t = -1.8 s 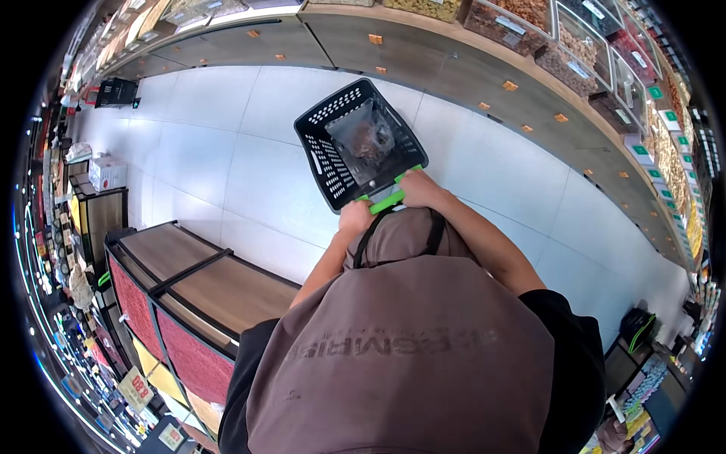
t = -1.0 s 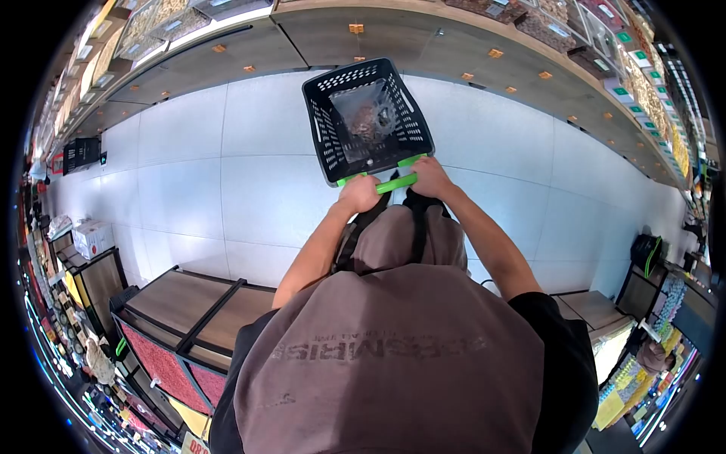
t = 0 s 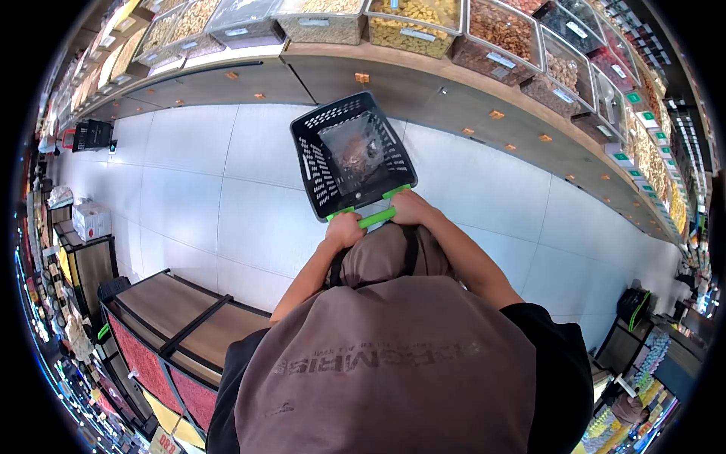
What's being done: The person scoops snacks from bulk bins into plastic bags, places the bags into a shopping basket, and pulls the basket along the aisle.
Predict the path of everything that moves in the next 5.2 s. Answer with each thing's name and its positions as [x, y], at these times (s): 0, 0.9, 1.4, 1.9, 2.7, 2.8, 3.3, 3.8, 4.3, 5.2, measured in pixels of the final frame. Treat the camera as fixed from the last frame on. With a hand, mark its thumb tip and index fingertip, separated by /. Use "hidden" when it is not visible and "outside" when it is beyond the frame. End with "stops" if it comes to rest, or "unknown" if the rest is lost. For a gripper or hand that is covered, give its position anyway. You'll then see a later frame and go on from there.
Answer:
black shopping basket with green handle: [354, 155] [329, 130] [329, 132] [371, 138] [434, 134] [444, 131] [503, 129] [555, 165] [585, 186] [609, 166]
left hand: [363, 230]/[359, 226] [369, 191]/[366, 192] [308, 221]/[310, 218] [311, 188]/[320, 185] [349, 128]/[352, 124] [365, 118]/[370, 115] [451, 116]/[456, 117] [510, 136]/[513, 138] [551, 173]/[570, 155] [598, 159]/[592, 158]
right hand: [395, 215]/[398, 212] [393, 171]/[396, 167] [346, 234]/[348, 229] [336, 223]/[338, 221] [363, 186]/[361, 182] [373, 175]/[372, 173] [440, 135]/[445, 144] [506, 155]/[503, 160] [550, 176]/[547, 181] [600, 155]/[598, 156]

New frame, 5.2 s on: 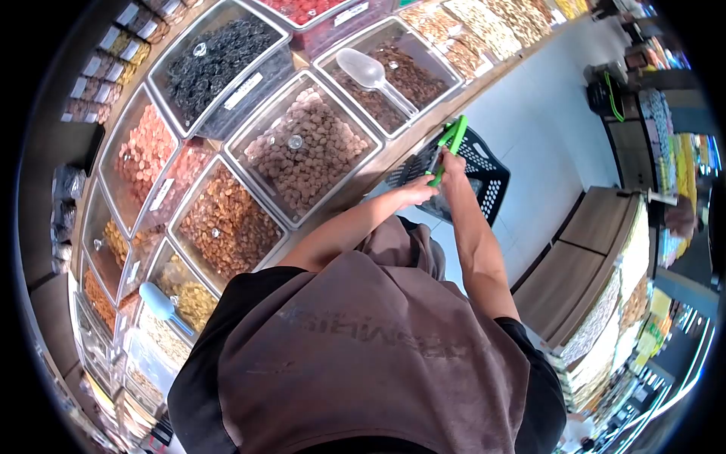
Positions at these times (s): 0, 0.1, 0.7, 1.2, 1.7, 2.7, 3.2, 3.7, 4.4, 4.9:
clear square bin lid with knob: [302, 144] [302, 144] [302, 144] [302, 144] [302, 144] [298, 142] [296, 141] [297, 151] [299, 151] [241, 231]
left hand: [438, 191]/[434, 177] [435, 185]/[431, 173] [364, 170]/[366, 165] [302, 191]/[289, 186] [289, 187]/[259, 180] [295, 172]/[266, 160] [272, 170]/[236, 174] [226, 185]/[251, 172] [260, 188]/[268, 189] [209, 260]/[219, 272]
right hand: [442, 144]/[440, 149] [445, 136]/[444, 141] [440, 113]/[442, 116] [434, 121]/[433, 146] [383, 150]/[391, 153] [287, 137]/[288, 140] [288, 128]/[288, 141] [308, 151]/[300, 154] [337, 124]/[339, 124] [272, 212]/[268, 207]

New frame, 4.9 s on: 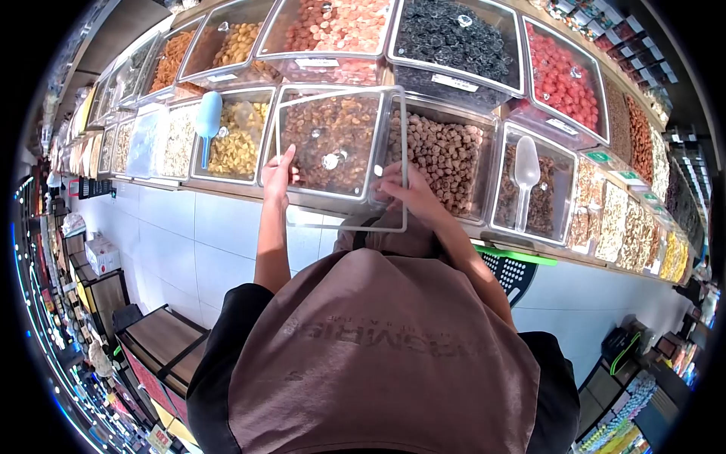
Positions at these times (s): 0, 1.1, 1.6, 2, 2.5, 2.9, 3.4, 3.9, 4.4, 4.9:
clear square bin lid with knob: [339, 159] [324, 137] [330, 130] [333, 128] [333, 125] [349, 144] stops
left hand: [294, 147]/[289, 163] [280, 115]/[281, 125] [282, 110]/[286, 123] [287, 112]/[291, 122] [288, 109]/[293, 119] [323, 129]/[310, 104] [434, 318]/[437, 314] [426, 354]/[425, 347] [433, 340]/[432, 335] [455, 351]/[448, 348]
right hand: [386, 182]/[385, 175] [367, 188]/[361, 191] [375, 263]/[368, 262] [356, 292]/[350, 288] [381, 298]/[375, 294] [409, 279]/[404, 274] [428, 292]/[427, 284] [422, 343]/[418, 340] [427, 339]/[425, 337] [457, 362]/[459, 356]

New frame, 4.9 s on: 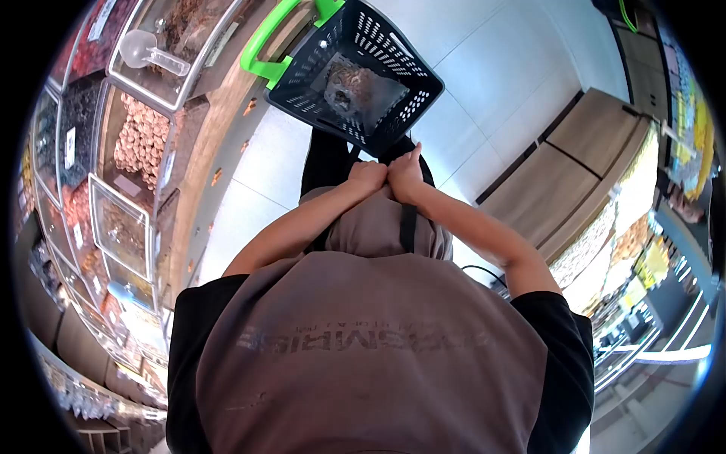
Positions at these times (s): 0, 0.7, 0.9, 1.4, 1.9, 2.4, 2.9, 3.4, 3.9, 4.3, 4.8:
clear plastic bag for round snacks: [357, 90] [357, 90] [357, 90] [369, 88] [370, 92] [382, 134] [379, 240] [329, 309] [277, 297] [191, 294] [170, 222]
left hand: [382, 174]/[377, 177] [396, 129]/[388, 128] [383, 124]/[369, 119] [370, 120]/[369, 122] [385, 132]/[365, 118] [365, 160]/[365, 157] [345, 264]/[349, 265] [298, 343]/[313, 338] [245, 373]/[265, 368] [195, 375]/[212, 366] [131, 257]/[136, 234]
right hand: [398, 182]/[398, 172] [415, 108]/[424, 113] [402, 110]/[401, 100] [399, 88]/[399, 90] [395, 107]/[394, 106] [429, 137]/[434, 144] [431, 249]/[441, 254] [382, 306]/[396, 300] [317, 282]/[286, 251] [214, 293]/[191, 281] [149, 260]/[154, 245]

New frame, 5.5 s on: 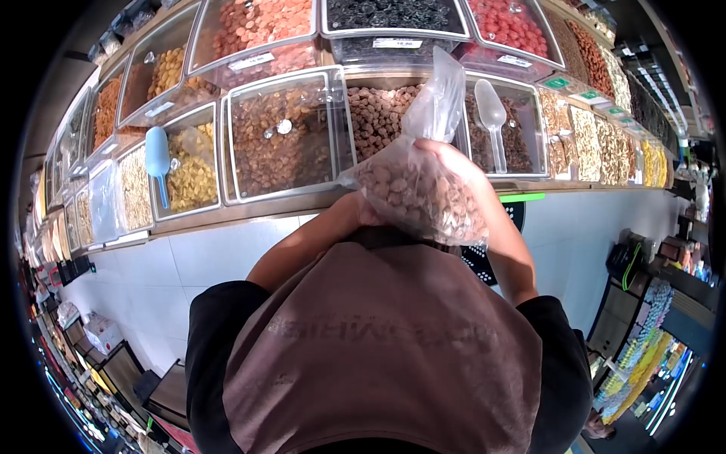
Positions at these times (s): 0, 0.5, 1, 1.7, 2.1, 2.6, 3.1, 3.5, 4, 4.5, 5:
clear plastic bag for round snacks: [420, 176] [414, 155] [428, 149] [414, 144] [396, 138] [394, 139] [399, 143] [409, 133] [419, 59] [436, 59] [503, 103]
left hand: [399, 170]/[424, 180] [393, 147]/[430, 157] [403, 170]/[407, 174] [373, 146]/[375, 139] [368, 152]/[368, 149] [373, 167]/[370, 165] [355, 137]/[355, 137] [342, 114]/[342, 113] [297, 25]/[304, 21] [292, 54]/[298, 44] [414, 136]/[449, 137]
right hand: [415, 143]/[404, 150] [398, 144]/[388, 151] [423, 139]/[413, 144] [412, 135]/[405, 138] [436, 135]/[434, 126] [399, 116]/[405, 108] [445, 145]/[442, 144] [481, 117]/[480, 114] [564, 55]/[564, 47] [600, 51]/[598, 41] [644, 118]/[658, 113]

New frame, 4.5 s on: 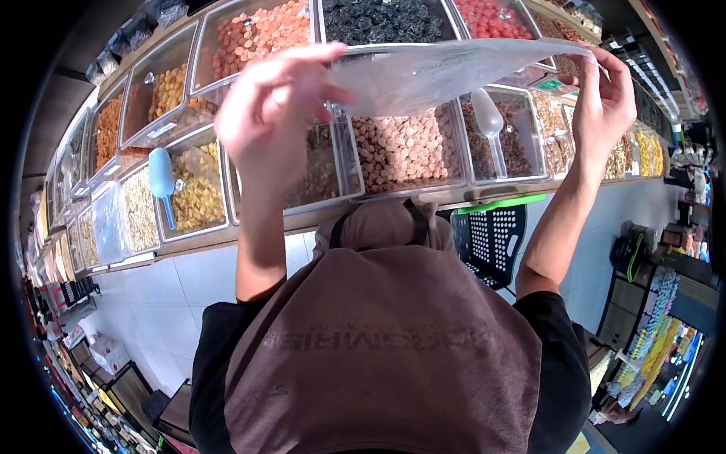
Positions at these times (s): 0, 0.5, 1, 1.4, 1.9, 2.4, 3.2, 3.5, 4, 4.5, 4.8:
clear plastic bag for round snacks: [437, 74] [502, 113] [432, 45] [361, 27] [297, 29] [281, 39] stops
clear square bin lid with knob: [309, 159] [309, 159] [309, 159] [309, 159] [309, 159] [309, 159] [292, 150] [308, 146] [382, 141] [408, 127] [400, 128]
left hand: [312, 78]/[316, 68] [419, 149]/[452, 148] [366, 20]/[378, 12] [286, 22]/[302, 23] [234, 10]/[246, 4] [250, 14]/[260, 15] [239, 175]/[242, 176] [258, 169]/[257, 177] [338, 167]/[327, 167] [379, 169]/[367, 138] [379, 161]/[368, 129]
right hand: [590, 56]/[587, 46] [634, 115]/[647, 108] [476, 134]/[465, 121] [349, 171]/[348, 167] [374, 174]/[375, 177] [370, 173]/[372, 176] [350, 146]/[348, 151] [360, 148]/[357, 152] [442, 140]/[437, 147] [469, 135]/[464, 146] [459, 133]/[454, 144]

